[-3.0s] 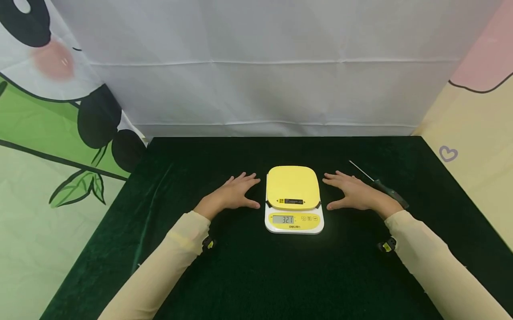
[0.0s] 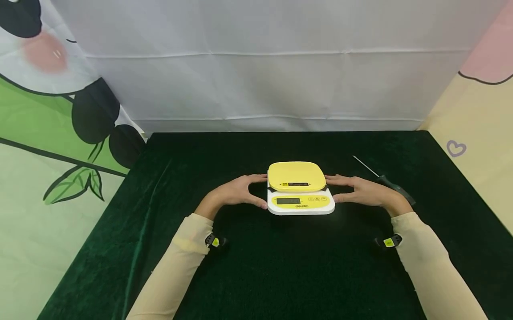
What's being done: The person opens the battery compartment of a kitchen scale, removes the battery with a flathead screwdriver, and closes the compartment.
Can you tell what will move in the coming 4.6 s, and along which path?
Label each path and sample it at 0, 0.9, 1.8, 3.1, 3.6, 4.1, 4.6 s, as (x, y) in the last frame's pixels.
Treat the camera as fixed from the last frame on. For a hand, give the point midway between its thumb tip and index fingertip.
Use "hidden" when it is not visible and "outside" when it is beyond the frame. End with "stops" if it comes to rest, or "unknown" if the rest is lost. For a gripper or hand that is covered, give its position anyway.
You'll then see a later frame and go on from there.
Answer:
yellow and white kitchen scale: (300, 188) (297, 178) (298, 166) (297, 162) (293, 164) stops
left hand: (261, 190) (256, 182) (256, 166) stops
right hand: (320, 190) (322, 181) (319, 170) (317, 170) (315, 173) (316, 169) (316, 168)

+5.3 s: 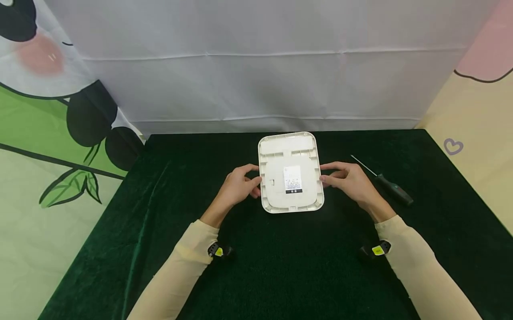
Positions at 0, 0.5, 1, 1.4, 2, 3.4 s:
yellow and white kitchen scale: (290, 172) (293, 186) (292, 190) (292, 190) (294, 186) (292, 192)
white battery cover: (277, 181) (279, 190) (280, 192) (280, 192) (282, 188) (283, 197)
left hand: (255, 174) (258, 185) (257, 186) (257, 187) (256, 162) (250, 168)
right hand: (312, 172) (312, 184) (311, 190) (310, 190) (315, 196) (319, 200)

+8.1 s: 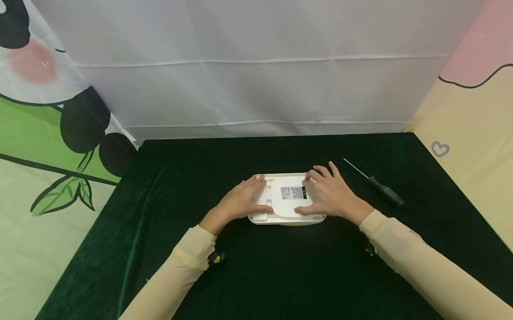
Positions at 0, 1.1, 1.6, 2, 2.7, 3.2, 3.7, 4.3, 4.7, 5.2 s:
right hand: (293, 197) (293, 195) (292, 196) (292, 196) (292, 196) (293, 197) (298, 197) (298, 195) (298, 197) (299, 205)

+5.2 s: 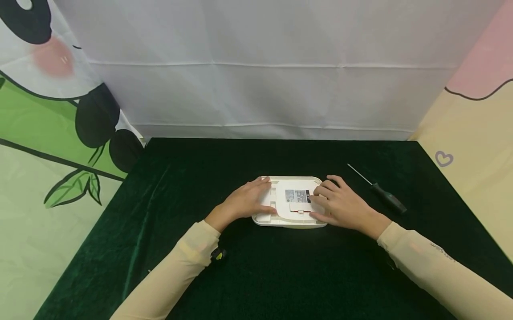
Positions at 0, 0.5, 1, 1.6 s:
white battery cover: (300, 207) (300, 207) (300, 206) (327, 199)
right hand: (304, 208) (305, 213) (306, 213) (332, 204)

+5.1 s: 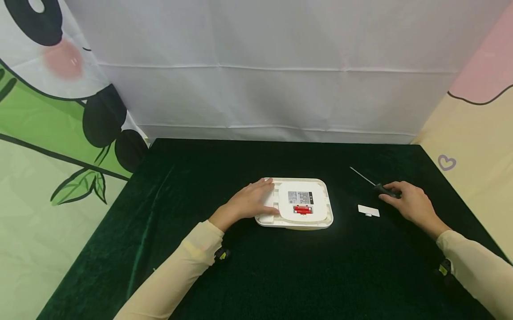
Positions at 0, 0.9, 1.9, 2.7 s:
dark-handled flathead screwdriver: (382, 188) (366, 172) (345, 188) (339, 183)
right hand: (374, 191) (364, 174) (343, 186) (335, 181)

